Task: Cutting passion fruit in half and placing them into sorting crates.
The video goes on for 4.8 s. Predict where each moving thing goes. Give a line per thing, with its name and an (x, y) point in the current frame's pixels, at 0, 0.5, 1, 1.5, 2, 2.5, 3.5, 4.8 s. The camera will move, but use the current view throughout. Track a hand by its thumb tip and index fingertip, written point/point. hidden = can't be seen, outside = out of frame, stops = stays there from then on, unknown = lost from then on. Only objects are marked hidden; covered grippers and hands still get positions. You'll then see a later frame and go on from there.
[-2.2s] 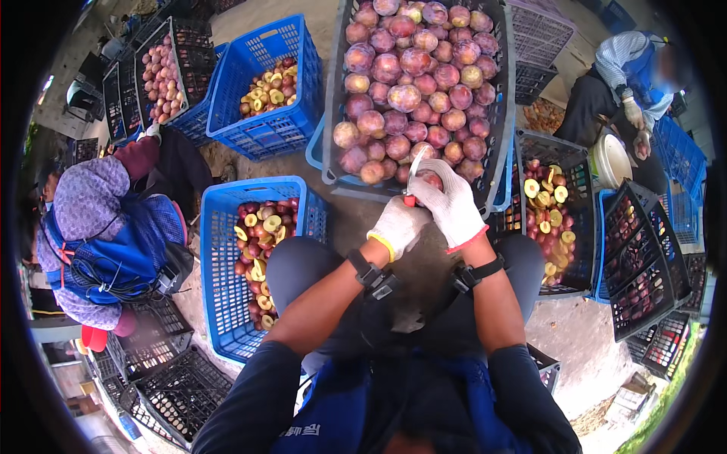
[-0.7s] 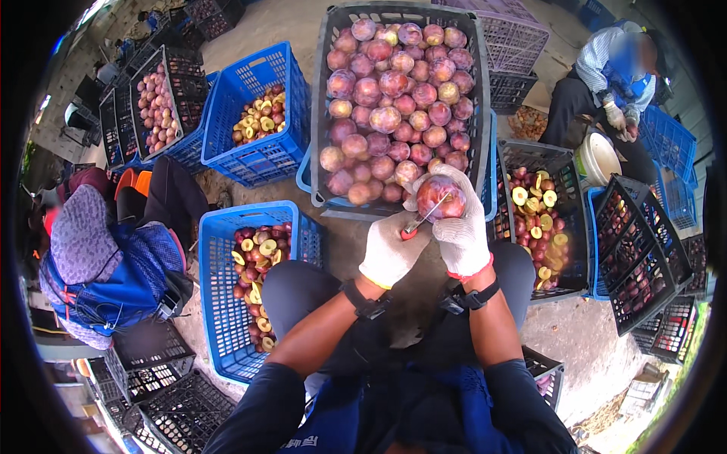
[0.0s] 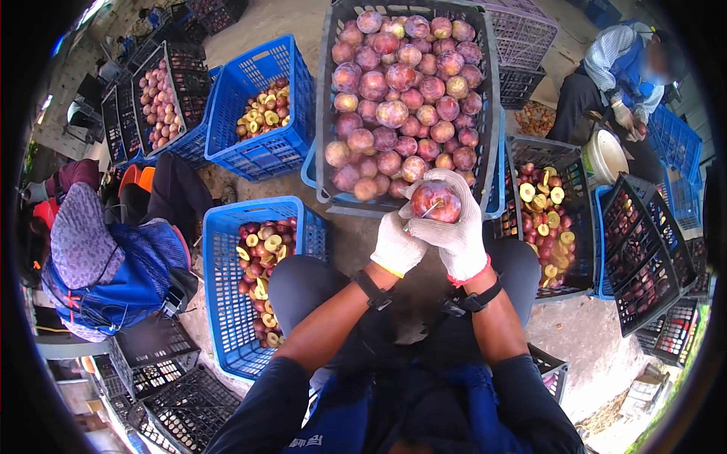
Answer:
curved knife with red handle: (423, 216) (425, 213) (426, 212) (430, 217) (428, 206) (433, 206) (435, 208) (428, 286)
dark red fruit, later one half: (436, 203) (429, 210) (441, 200) (449, 202) (434, 203) (436, 216) (441, 212) (466, 256)
left hand: (430, 221)/(429, 206) (437, 229)/(433, 216) (433, 226)/(433, 222) (441, 228)/(440, 227) (433, 233)/(433, 231) (438, 238)/(439, 227) (438, 233)/(438, 229) (430, 334)/(432, 333)
right hand: (408, 231)/(429, 179) (405, 237)/(423, 187) (420, 224)/(432, 178) (429, 227)/(446, 179) (418, 223)/(438, 183) (419, 236)/(434, 197) (420, 235)/(436, 190) (473, 260)/(464, 240)

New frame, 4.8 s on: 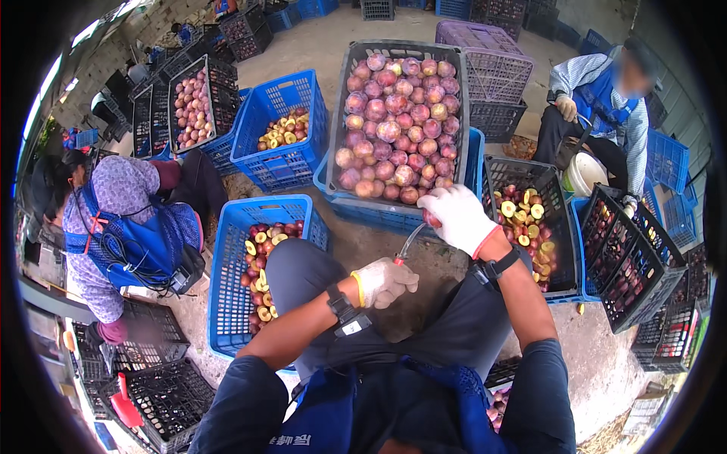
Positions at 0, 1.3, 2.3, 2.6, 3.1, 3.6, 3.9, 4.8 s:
curved knife with red handle: (407, 244) (403, 207) (389, 153) (404, 163) (409, 184) (393, 164) (403, 183) (389, 153)
dark red fruit, later one half: (434, 215) (419, 224) (391, 157) (399, 164) (399, 178) hidden hidden hidden
left hand: (409, 287)/(411, 289) (423, 221)/(416, 208) (393, 158)/(380, 151) (406, 165)/(395, 154) (404, 180)/(394, 168) (393, 167)/(382, 167) (402, 183)/(396, 175) (396, 158)/(387, 148)
right hand: (440, 220)/(431, 200) (421, 229)/(423, 210) (387, 155)/(386, 144) (400, 161)/(397, 154) (397, 171)/(393, 168) (387, 165)/(389, 161) (396, 166)/(391, 175) (398, 156)/(395, 148)

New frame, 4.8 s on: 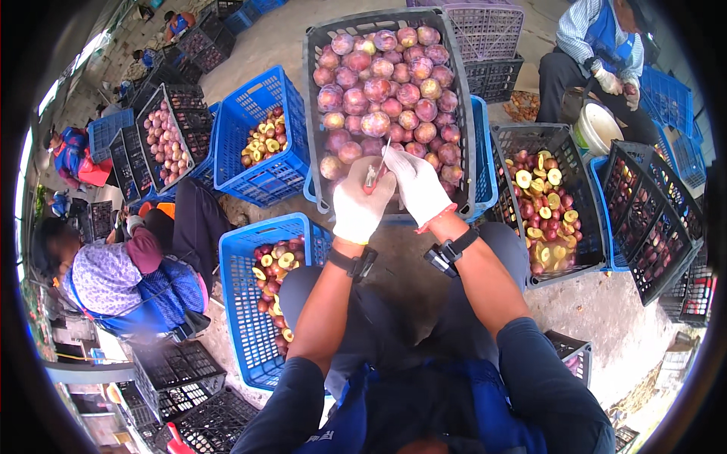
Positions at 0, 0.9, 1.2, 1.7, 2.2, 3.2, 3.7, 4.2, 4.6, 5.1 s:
curved knife with red handle: (378, 168) (367, 156) (345, 164) (300, 180) (313, 185) (351, 158) (419, 97) (398, 97) (424, 174) (379, 178)
dark red fruit, later one half: hidden hidden hidden (380, 184) (303, 198) hidden hidden hidden hidden hidden
yellow-fleshed fruit half: hidden hidden hidden (344, 196) (371, 222) (389, 182) hidden hidden hidden hidden
large red-yellow fruit, later one half: (375, 124) (375, 124) (375, 124) (375, 124) (375, 124) (375, 124) (380, 113) (376, 119) (410, 179) (433, 188)
left hand: (388, 174)/(374, 162) (386, 170)/(379, 181) (349, 190)/(354, 191) (321, 179)/(347, 192) (340, 205)/(363, 201) (383, 165)/(391, 169) (414, 122)/(402, 119) (410, 132)/(393, 120) (433, 200)/(410, 171) (398, 215)/(391, 212)
right hand: (391, 166)/(385, 153) (388, 162)/(390, 155) (346, 173)/(359, 183) (383, 161)/(368, 167) (319, 188)/(301, 193) (383, 284)/(386, 275) (424, 262)/(433, 253) (416, 236)/(421, 229) (426, 180)/(417, 164) (418, 211)/(414, 166)

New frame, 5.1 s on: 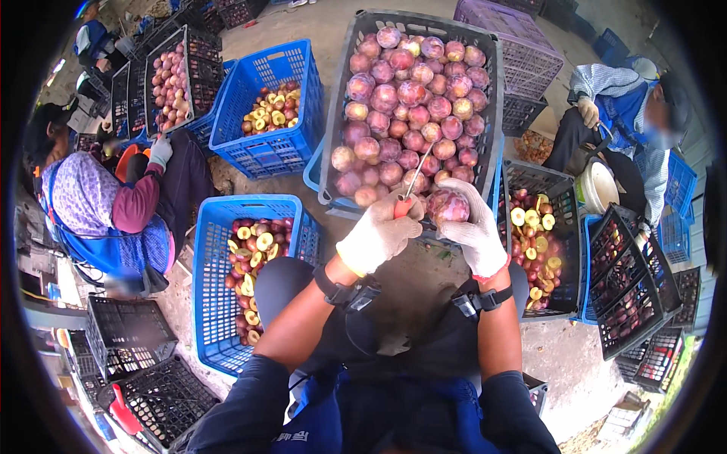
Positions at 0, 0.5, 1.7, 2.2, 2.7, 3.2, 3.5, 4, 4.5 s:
curved knife with red handle: (410, 187) (420, 205) (428, 217) (440, 223) (442, 220) (446, 221) (434, 214) (447, 212) (446, 220)
large red-yellow fruit, later one half: (448, 208) (445, 212) (447, 228) (454, 232) (486, 202) (463, 201) (452, 203) (449, 213) (452, 212)
left hand: (420, 229)/(414, 225) (425, 247)/(419, 249) (447, 260)/(447, 259) (444, 276)/(454, 273) (456, 253)/(463, 247) (445, 248)/(449, 245) (440, 240)/(445, 234) (452, 240)/(455, 209) (452, 239)/(448, 216)
right hand: (442, 231)/(445, 185) (432, 240)/(434, 188) (423, 249)/(432, 213) (430, 262)/(437, 216) (491, 212)/(488, 175) (470, 221)/(471, 173) (454, 217)/(458, 179) (433, 242)/(451, 189) (444, 243)/(457, 187)

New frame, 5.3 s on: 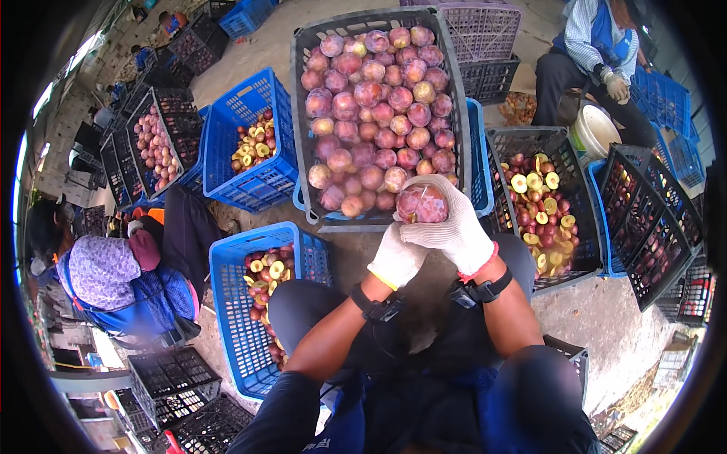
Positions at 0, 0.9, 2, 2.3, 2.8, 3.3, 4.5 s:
curved knife with red handle: (417, 209) (420, 225) hidden hidden (428, 236) (408, 245) (348, 196)
large red-yellow fruit, later one half: (421, 205) (431, 210) (435, 216) (426, 214) (444, 215) (424, 240) (403, 216)
left hand: (432, 237)/(434, 227) (438, 248)/(444, 232) (447, 241)/(433, 218) (437, 232)/(428, 216) (430, 249)/(434, 251) (417, 276)/(422, 277) (375, 211)/(387, 222)
right hand: (403, 234)/(411, 185) (420, 242)/(417, 191) (416, 255)/(421, 193) (408, 244)/(418, 188) (441, 229)/(435, 192) (429, 240)/(414, 233) (418, 176)/(397, 195)

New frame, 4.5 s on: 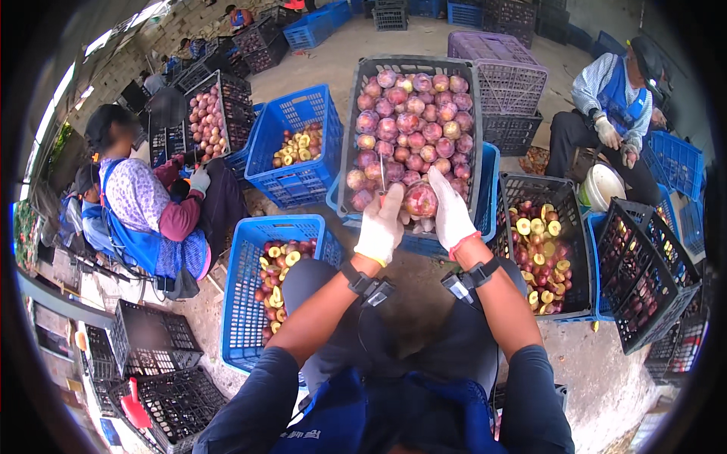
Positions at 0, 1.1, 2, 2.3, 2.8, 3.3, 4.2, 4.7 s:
curved knife with red handle: (383, 179) (399, 177) (413, 200) (392, 179) (445, 214) (339, 193) (237, 221) (291, 172)
large red-yellow fruit, later one half: (419, 201) hidden hidden hidden hidden (406, 245) (491, 209) hidden
left hand: (400, 192)/(407, 206) (394, 183)/(384, 174) (394, 206)/(386, 190) (390, 189)/(377, 186) (427, 211)/(414, 193) (375, 203)/(380, 205) (253, 225)/(253, 235) (317, 179)/(322, 185)
right hand: (435, 172)/(418, 185) (400, 161)/(385, 174) (397, 178)/(386, 184) (401, 172)/(388, 180) (441, 182)/(428, 179) (414, 213)/(398, 228) (501, 200)/(489, 191) (503, 179)/(510, 163)

